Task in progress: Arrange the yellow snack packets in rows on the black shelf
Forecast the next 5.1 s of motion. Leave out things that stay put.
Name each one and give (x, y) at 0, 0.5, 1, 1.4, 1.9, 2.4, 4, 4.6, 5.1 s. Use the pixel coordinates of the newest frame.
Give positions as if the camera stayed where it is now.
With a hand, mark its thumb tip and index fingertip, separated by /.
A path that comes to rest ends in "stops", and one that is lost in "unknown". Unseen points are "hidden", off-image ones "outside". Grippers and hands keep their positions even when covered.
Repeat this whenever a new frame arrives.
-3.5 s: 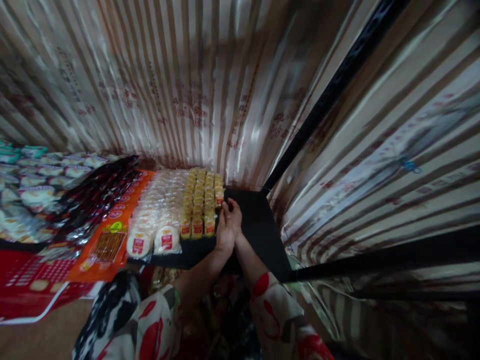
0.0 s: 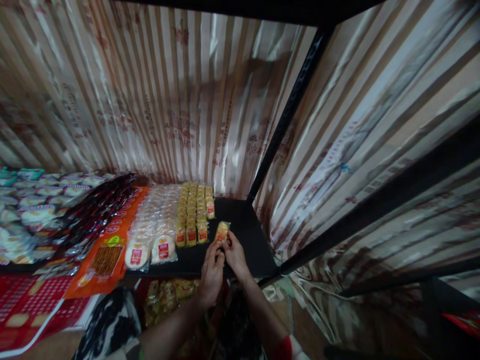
yellow snack packet: (222, 232) (214, 213) stops
yellow snack packet: hidden hidden hidden hidden hidden hidden hidden (190, 291) (198, 286)
left hand: (220, 253)/(220, 243) (218, 228)/(217, 222) unknown
right hand: (224, 241)/(224, 230) (218, 222)/(216, 213) (217, 223)/(215, 215) (218, 226)/(217, 217) (204, 279)/(195, 270) (172, 308)/(166, 305) (183, 299)/(175, 307) (199, 292)/(204, 278) (204, 295)/(202, 284)

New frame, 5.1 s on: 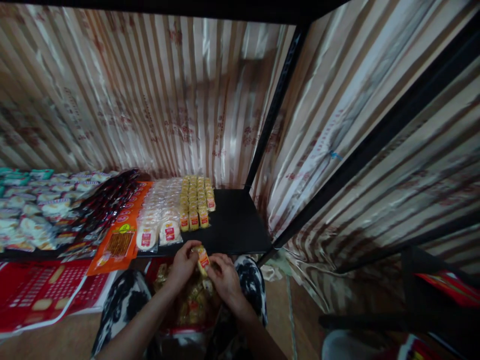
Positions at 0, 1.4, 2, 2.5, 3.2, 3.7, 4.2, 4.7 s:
yellow snack packet: (203, 260) (213, 207) stops
left hand: (196, 253)/(199, 246) (218, 219)/(212, 212) (219, 232)/(216, 223) (190, 277)/(195, 273) (166, 265)/(168, 267) (167, 270)/(171, 270) (168, 273)/(175, 266) (176, 283)/(183, 267)
right hand: (208, 266)/(206, 259) (214, 208)/(218, 202) (217, 219)/(217, 214) (195, 271)/(187, 265) (169, 278)/(164, 274) (176, 270)/(172, 269) (178, 265)/(175, 267) (192, 274)/(194, 270)

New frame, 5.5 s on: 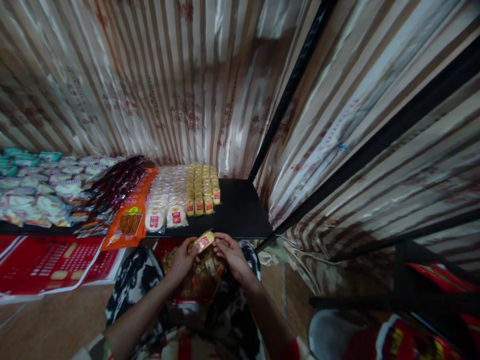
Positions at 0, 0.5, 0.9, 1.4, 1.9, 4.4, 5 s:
yellow snack packet: (204, 241) (215, 236) (222, 228) (221, 202) (218, 202) stops
left hand: (198, 245)/(198, 241) (210, 234)/(212, 230) (221, 222)/(226, 214) (221, 224)/(223, 212) (220, 223)/(220, 205) unknown
right hand: (215, 240)/(214, 237) (223, 242)/(221, 226) (225, 231)/(223, 224) (223, 207)/(223, 204) (221, 204)/(222, 199) (197, 247)/(192, 247) (197, 250)/(195, 249)

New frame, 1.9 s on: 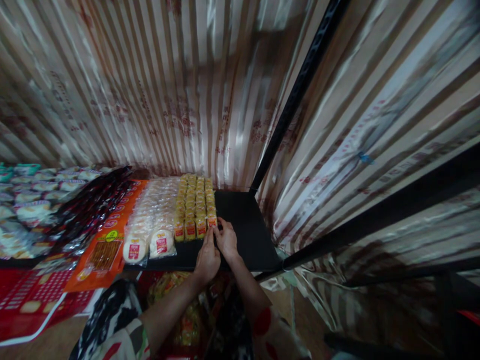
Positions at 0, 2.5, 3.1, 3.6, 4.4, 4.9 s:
right hand: (216, 226)/(217, 218) (189, 276)/(183, 274) (189, 280)/(186, 276) (187, 297)/(185, 290) (196, 308)/(199, 287) (200, 312)/(202, 290)

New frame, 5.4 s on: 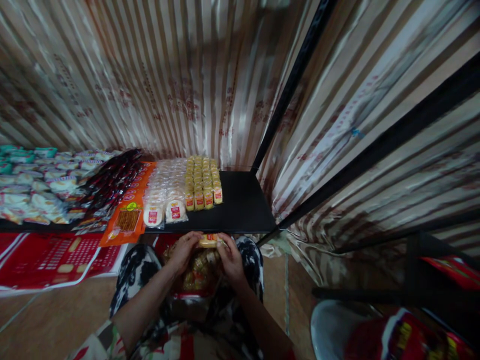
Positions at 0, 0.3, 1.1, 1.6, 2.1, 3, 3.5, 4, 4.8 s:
yellow snack packet: (209, 241) (216, 231) (221, 200) (218, 200) (218, 199) (218, 198) stops
left hand: (202, 238)/(203, 239) (210, 243)/(209, 241) (216, 223)/(222, 212) (215, 219)/(222, 207) (214, 218)/(221, 208) (217, 217)/(221, 206) (222, 214)/(222, 205) (217, 211)/(220, 203) (222, 213)/(221, 203)
right hand: (219, 245)/(218, 236) (220, 232)/(227, 220) (224, 207)/(224, 199) (222, 204)/(223, 196) (227, 188)/(224, 187) (230, 181)/(222, 181) (231, 176)/(223, 178) (226, 173)/(217, 176) (227, 168)/(220, 171)

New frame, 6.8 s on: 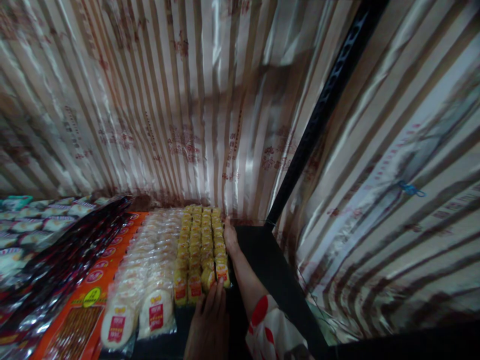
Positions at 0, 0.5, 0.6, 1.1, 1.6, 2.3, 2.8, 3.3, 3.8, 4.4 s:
left hand: (227, 312)/(227, 293) (231, 316)/(227, 294) (230, 316)/(227, 293) (224, 314)/(226, 293) (226, 319)/(224, 296) (216, 323)/(224, 306) (209, 293)/(199, 271) (204, 283)/(208, 264) (200, 297)/(189, 275) (197, 312)/(192, 287)

